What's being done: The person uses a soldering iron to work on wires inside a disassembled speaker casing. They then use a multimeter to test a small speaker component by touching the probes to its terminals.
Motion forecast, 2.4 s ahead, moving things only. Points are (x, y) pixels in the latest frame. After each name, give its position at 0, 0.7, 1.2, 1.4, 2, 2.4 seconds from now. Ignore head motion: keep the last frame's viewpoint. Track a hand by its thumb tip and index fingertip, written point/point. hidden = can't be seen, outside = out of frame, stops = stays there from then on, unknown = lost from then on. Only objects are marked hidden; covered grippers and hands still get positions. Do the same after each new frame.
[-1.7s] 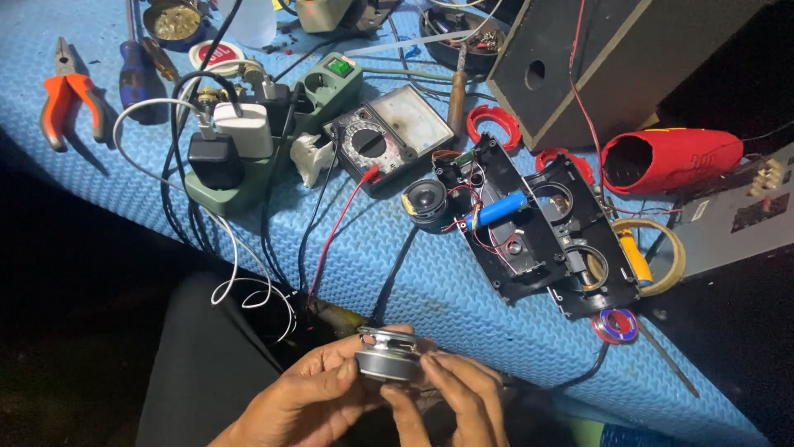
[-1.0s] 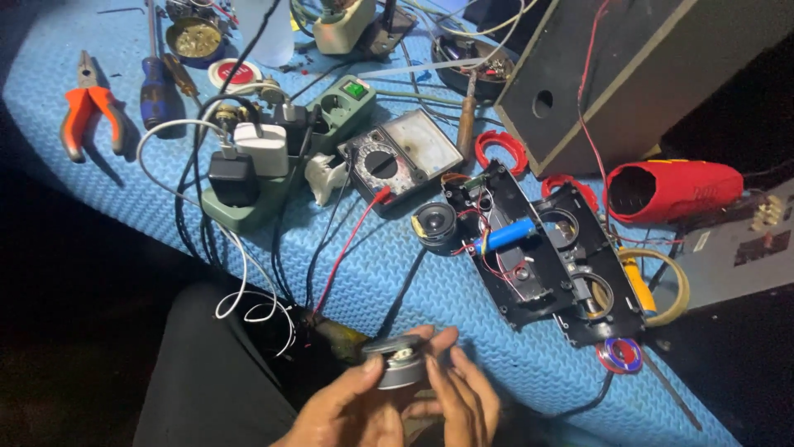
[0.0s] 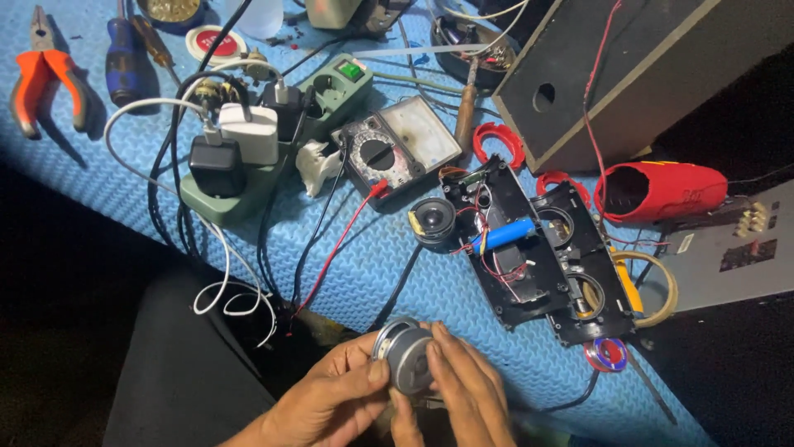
small round speaker driver with grey magnet: (406, 355) (421, 327) (433, 304) (433, 302) (423, 285) (409, 286)
left hand: (389, 369)/(432, 341) (431, 357)/(414, 294) (411, 371)/(398, 299) (410, 376)/(402, 303) (410, 397)/(404, 307) (358, 364)/(359, 318)
right hand: (404, 386)/(430, 345) (437, 349)/(449, 317) (433, 322)/(454, 286) (436, 319)/(450, 283) (450, 297)/(424, 267) (437, 298)/(403, 269)

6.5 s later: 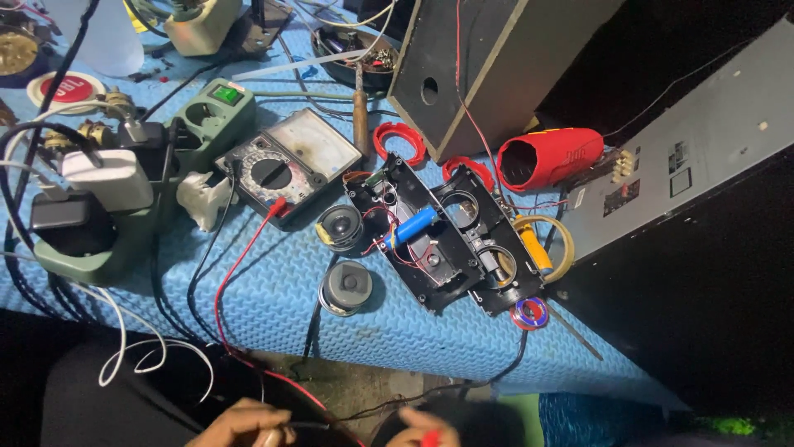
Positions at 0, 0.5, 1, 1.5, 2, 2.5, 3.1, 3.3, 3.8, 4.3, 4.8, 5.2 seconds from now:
red multimeter probe: (429, 438) outside (399, 390) (380, 411) (385, 407) (369, 376) (361, 366) (358, 364) stops
black multimeter probe: (285, 431) (301, 445) (274, 392) (276, 336) (283, 329) (284, 322) stops
left hand: (284, 432)/(293, 411) outside/(330, 438) (305, 385)/(314, 375) (303, 326)/(308, 318) (306, 319)/(310, 307) (308, 315)/(310, 300) (311, 316)/(310, 299) stops
right hand: (394, 401)/(401, 420) outside/(354, 427) (370, 393)/(378, 355) (394, 400)/(394, 372) (365, 376)/(371, 358) (353, 356)/(359, 343) (346, 348)/(351, 339) (341, 345)/(346, 336) (339, 342)/(343, 334) stops

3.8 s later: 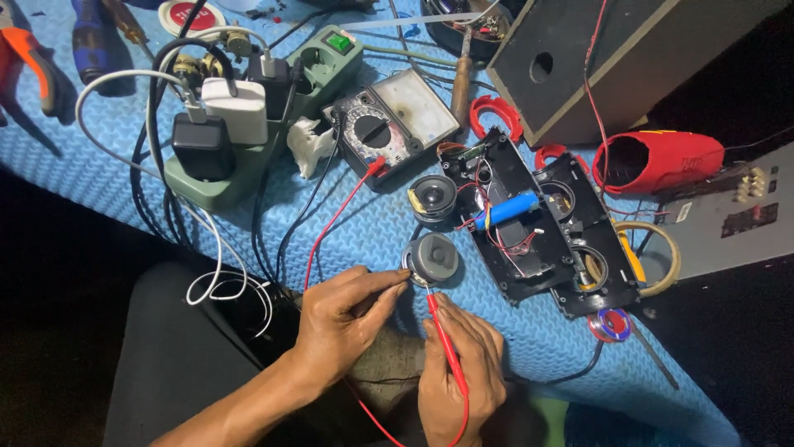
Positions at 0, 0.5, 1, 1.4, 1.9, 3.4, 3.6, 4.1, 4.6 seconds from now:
red multimeter probe: (447, 344) (447, 345) (448, 342) (449, 344) (449, 344) (449, 341) (452, 342) (450, 343) (465, 360)
black multimeter probe: (380, 291) (379, 291) (381, 288) (380, 288) (382, 286) (386, 278) (387, 276) (385, 279) (388, 296)
left hand: (401, 290)/(405, 274) (402, 290)/(406, 275) (405, 287)/(409, 273) (406, 289)/(406, 275) (407, 287)/(409, 274) (414, 279)/(405, 286) (415, 280)/(405, 288) (415, 281)/(407, 286) (411, 299)/(405, 308)
right hand: (429, 321)/(435, 315) (430, 320)/(434, 316) (432, 320)/(435, 313) (430, 317)/(435, 314) (430, 318)/(436, 314) (434, 324)/(440, 310) (436, 321)/(440, 312) (433, 321)/(438, 311) (451, 329)/(450, 314)

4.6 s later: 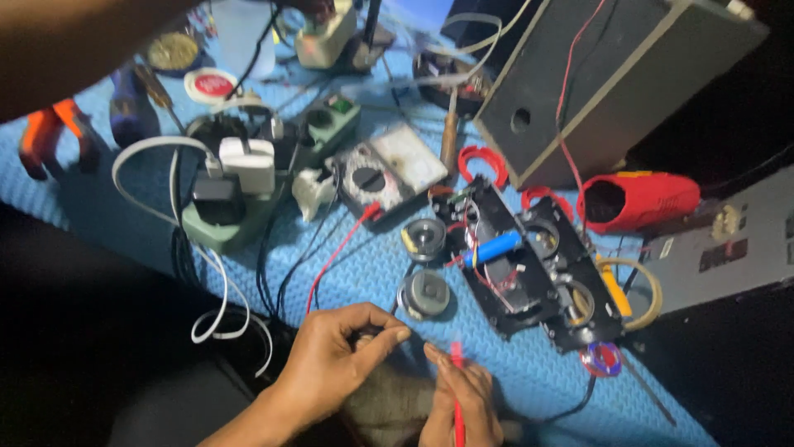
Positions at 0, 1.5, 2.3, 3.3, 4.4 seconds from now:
red multimeter probe: (458, 395) (448, 393) (450, 378) (440, 376) (437, 374)
black multimeter probe: (382, 330) (367, 322) (356, 322) (368, 323) (379, 334)
left hand: (404, 333)/(398, 342) (391, 322)/(393, 309) (379, 314)/(376, 303) (390, 314)/(388, 304) (394, 321)/(398, 306)
right hand: (444, 363)/(442, 348) (432, 375)/(440, 352) (440, 367)/(443, 363) (430, 366)/(437, 357) (424, 358)/(429, 353)

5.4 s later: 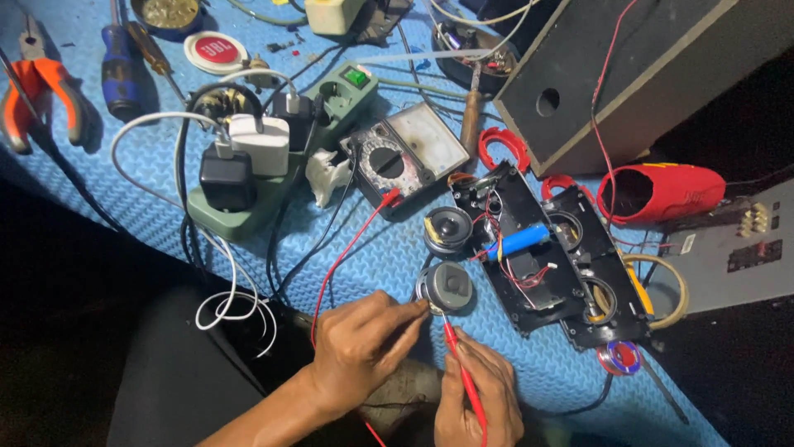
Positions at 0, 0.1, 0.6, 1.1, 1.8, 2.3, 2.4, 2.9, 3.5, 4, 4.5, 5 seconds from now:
small round speaker driver with grey magnet: (445, 288) (445, 288) (445, 288) (445, 288) (445, 288) (445, 288) (445, 288) (452, 283) (452, 286) (454, 286) (459, 309) (461, 304)
red multimeter probe: (465, 375) (465, 376) (466, 378) (468, 377) (467, 377) (496, 387) (511, 383) (503, 305) (505, 300) (508, 294) (511, 328) (523, 370)
left hand: (419, 319)/(424, 304) (421, 318)/(422, 306) (422, 317)/(422, 305) (422, 322)/(424, 308) (434, 317)/(428, 314) (426, 326)/(425, 316) (418, 323)/(415, 314) (446, 252)/(428, 205) (444, 258)/(435, 199) (440, 262)/(434, 194) (444, 266)/(435, 206) (439, 268)/(420, 213)
right hand: (451, 353)/(456, 349) (451, 355)/(457, 350) (454, 358)/(457, 351) (457, 358)/(458, 351) (454, 356)/(456, 350) (477, 369)/(478, 357) (482, 360)/(491, 346) (442, 290)/(502, 276) (441, 301)/(500, 276) (443, 306)/(495, 276) (444, 325)/(496, 302) (467, 351)/(508, 341)

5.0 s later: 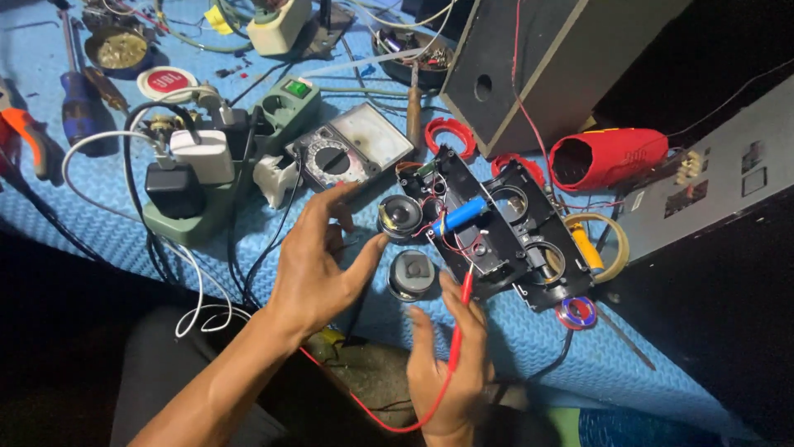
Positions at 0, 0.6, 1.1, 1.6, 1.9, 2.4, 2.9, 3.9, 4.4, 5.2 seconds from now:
red multimeter probe: (460, 320) (444, 386) (420, 395) (406, 403) (421, 398) (451, 359) (452, 360) (447, 365) (441, 358) (436, 354)
black multimeter probe: hidden (342, 365) (350, 376) (350, 387) (355, 377) (367, 317) (379, 319) stops
left hand: (379, 242)/(356, 194) (359, 362)/(354, 366) (363, 378)/(358, 380) (371, 390)/(365, 398) (377, 379)/(371, 384) (390, 313)/(388, 303) (393, 313)/(390, 300) (393, 310)/(396, 297) (393, 310)/(400, 294) (378, 313)/(398, 296)
right hand: (410, 311)/(443, 296) (403, 371)/(422, 373) (384, 378)/(393, 389) (379, 387)/(380, 406) (393, 372)/(391, 388) (421, 344)/(429, 340) (426, 347)/(430, 342) (435, 357)/(429, 337) (429, 344)/(434, 332) (425, 340)/(427, 332)

